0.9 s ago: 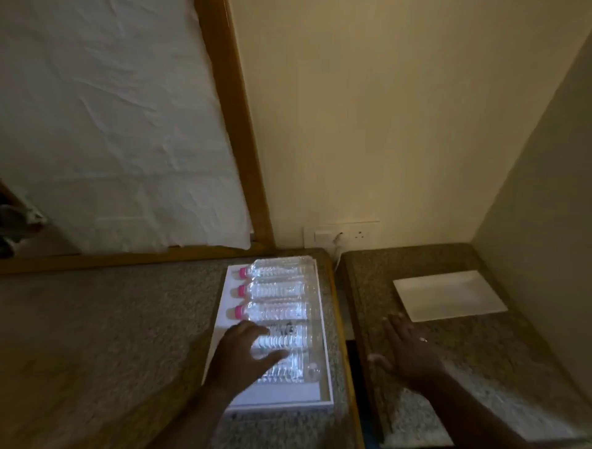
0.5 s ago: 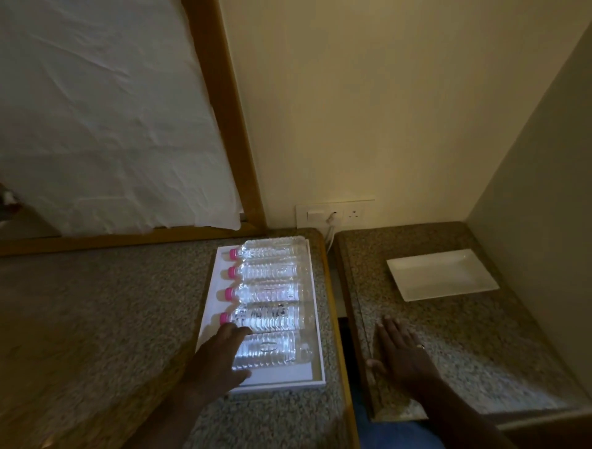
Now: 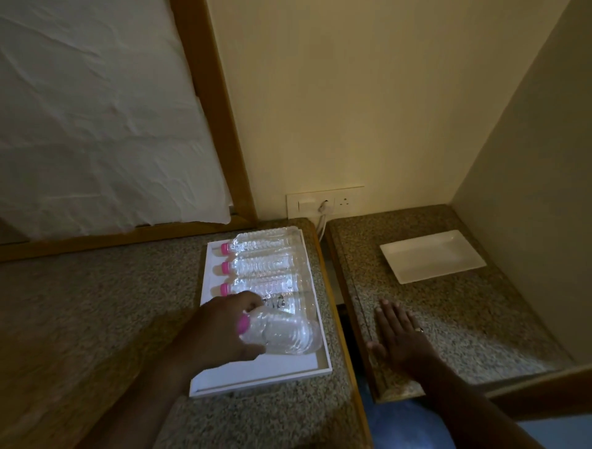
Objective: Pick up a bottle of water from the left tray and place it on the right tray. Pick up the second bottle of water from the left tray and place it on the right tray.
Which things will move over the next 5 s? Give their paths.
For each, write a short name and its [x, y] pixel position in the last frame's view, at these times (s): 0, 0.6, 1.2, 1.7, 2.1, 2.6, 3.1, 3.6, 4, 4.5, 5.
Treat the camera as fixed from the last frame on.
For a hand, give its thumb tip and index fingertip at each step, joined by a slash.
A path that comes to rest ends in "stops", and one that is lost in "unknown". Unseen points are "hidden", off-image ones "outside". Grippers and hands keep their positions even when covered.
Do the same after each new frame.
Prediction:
clear water bottle with pink cap: [279, 331] [312, 311] [449, 215] [472, 222] [469, 225] stops
clear water bottle with pink cap: [276, 303] [276, 303] [276, 303] [276, 303] [276, 303] [276, 303] [276, 303] [269, 330] [274, 313] [290, 296] [309, 286]
left hand: [268, 354]/[266, 304] [336, 333]/[316, 297] [475, 218]/[441, 200] [494, 229]/[467, 208] [492, 238]/[463, 209] [360, 264]/[345, 254] [293, 319]/[270, 291] [270, 358]/[262, 312] [262, 335]/[259, 289] [308, 310]/[286, 274] [326, 297]/[307, 268]
right hand: [369, 332]/[385, 321] [372, 339]/[383, 317] [448, 330]/[452, 298] [455, 322]/[459, 292] [454, 322]/[460, 291] [409, 331]/[408, 305] [371, 329]/[374, 316] [368, 327]/[374, 314] [368, 328]/[374, 314] [370, 327]/[374, 313] [375, 327]/[376, 311]

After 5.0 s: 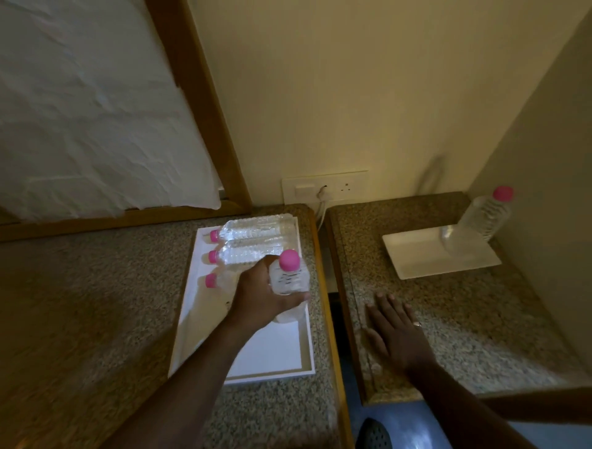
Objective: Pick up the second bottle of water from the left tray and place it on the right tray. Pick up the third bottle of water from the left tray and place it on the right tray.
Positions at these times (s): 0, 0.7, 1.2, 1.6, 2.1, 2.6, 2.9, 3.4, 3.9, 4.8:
clear water bottle with pink cap: [290, 285] [449, 213] [449, 224] [444, 225] stops
clear water bottle with pink cap: [235, 278] [235, 278] [235, 278] [235, 278] [235, 278] [235, 278] [257, 306] [253, 307] [284, 279] [312, 258]
left hand: [309, 297]/[291, 263] [467, 228]/[442, 203] [470, 238]/[446, 214] [467, 239]/[443, 211] [398, 276]/[368, 238] [275, 298]/[268, 260] [275, 326]/[272, 284] [235, 332]/[235, 297] [294, 287]/[285, 248] [336, 267]/[310, 236]
right hand: [368, 327]/[371, 308] [450, 322]/[454, 297] [449, 323]/[454, 298] [450, 323]/[456, 296] [435, 323]/[437, 305] [381, 327]/[382, 311] [380, 326]/[383, 311] [380, 330]/[383, 311] [381, 328]/[383, 311] [392, 329]/[394, 309]

